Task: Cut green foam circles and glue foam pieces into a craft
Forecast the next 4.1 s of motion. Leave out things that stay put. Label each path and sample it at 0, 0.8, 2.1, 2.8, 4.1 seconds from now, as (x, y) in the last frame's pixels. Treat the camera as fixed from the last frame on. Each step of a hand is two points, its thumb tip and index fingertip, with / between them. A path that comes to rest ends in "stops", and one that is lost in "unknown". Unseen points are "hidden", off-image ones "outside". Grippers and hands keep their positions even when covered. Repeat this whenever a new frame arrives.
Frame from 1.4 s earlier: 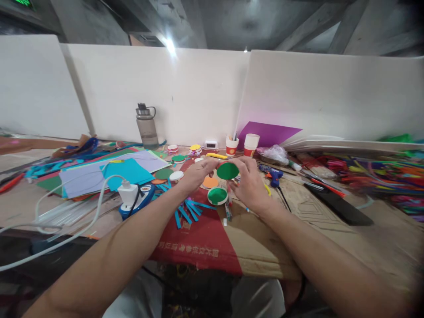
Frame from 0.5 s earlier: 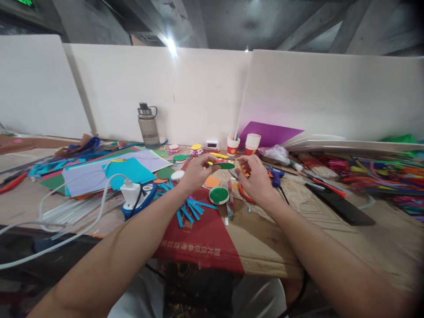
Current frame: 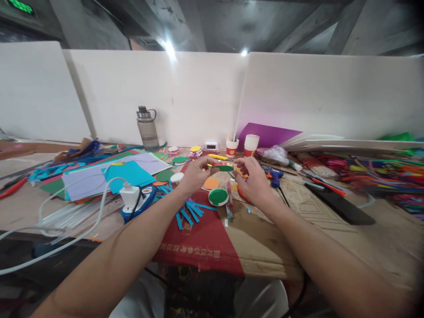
green foam circle: (225, 168) (224, 168) (222, 169) (203, 157) (203, 158)
large red-handled scissors: (242, 192) (244, 186) (241, 169) (240, 173) (233, 182)
left hand: (220, 169)/(217, 167) (217, 168)/(215, 167) (228, 175)/(223, 163) (208, 160)/(206, 145) (202, 159)/(208, 147)
right hand: (236, 172)/(233, 165) (246, 188)/(250, 186) (227, 175)/(235, 161) (231, 180)/(233, 174) (223, 189)/(230, 194)

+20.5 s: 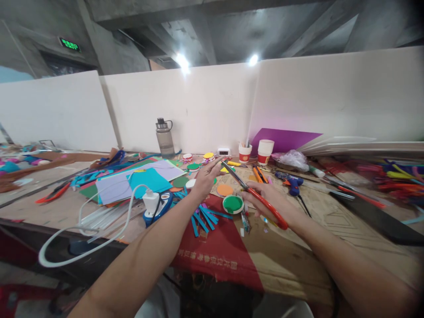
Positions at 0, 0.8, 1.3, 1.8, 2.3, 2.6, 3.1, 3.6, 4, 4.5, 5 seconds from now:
green foam circle: (222, 165) (223, 165) (221, 166) (217, 165) (218, 166) (217, 166) (217, 166) (214, 169) stops
left hand: (223, 165)/(227, 157) (225, 165)/(228, 158) (223, 164)/(224, 162) (219, 161)/(217, 161) (220, 162)/(218, 159) (220, 162)/(217, 159) (221, 163)/(219, 160) (220, 163)/(217, 163) stops
right hand: (240, 199)/(245, 200) (238, 197)/(245, 200) (240, 198)/(247, 202) (249, 189)/(247, 185) (242, 194)/(251, 199) (241, 195)/(250, 200) (243, 194)/(252, 202) (256, 188)/(250, 176) stops

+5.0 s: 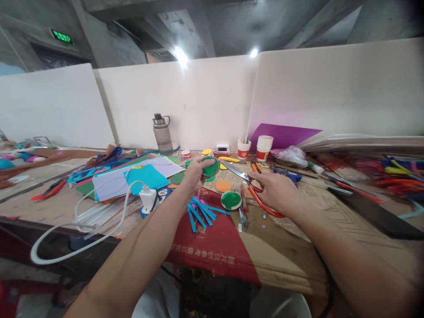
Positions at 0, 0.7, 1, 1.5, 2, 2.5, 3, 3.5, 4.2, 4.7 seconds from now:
green foam circle: (210, 167) (210, 168) (210, 168) (212, 169) (214, 169) (215, 170) (215, 170) (215, 170) (215, 167) (227, 174)
large red-handled scissors: (248, 178) (248, 179) (248, 179) (247, 180) (245, 181) (245, 180) (246, 181) (247, 182) (251, 175) (261, 169)
left hand: (217, 161)/(213, 161) (218, 162)/(214, 162) (217, 162)/(212, 162) (220, 164)/(215, 163) (221, 165)/(217, 163) (222, 165)/(220, 165) (221, 164)/(219, 164) (220, 165)/(218, 166) (219, 162)/(217, 161) (230, 178)/(239, 173)
right hand: (253, 187)/(247, 175) (253, 185)/(247, 174) (252, 187)/(247, 174) (252, 187)/(247, 175) (251, 187)/(246, 175) (251, 186)/(246, 175) (253, 187)/(247, 177) (253, 187)/(248, 181) (255, 184)/(247, 170) (244, 178)/(250, 167)

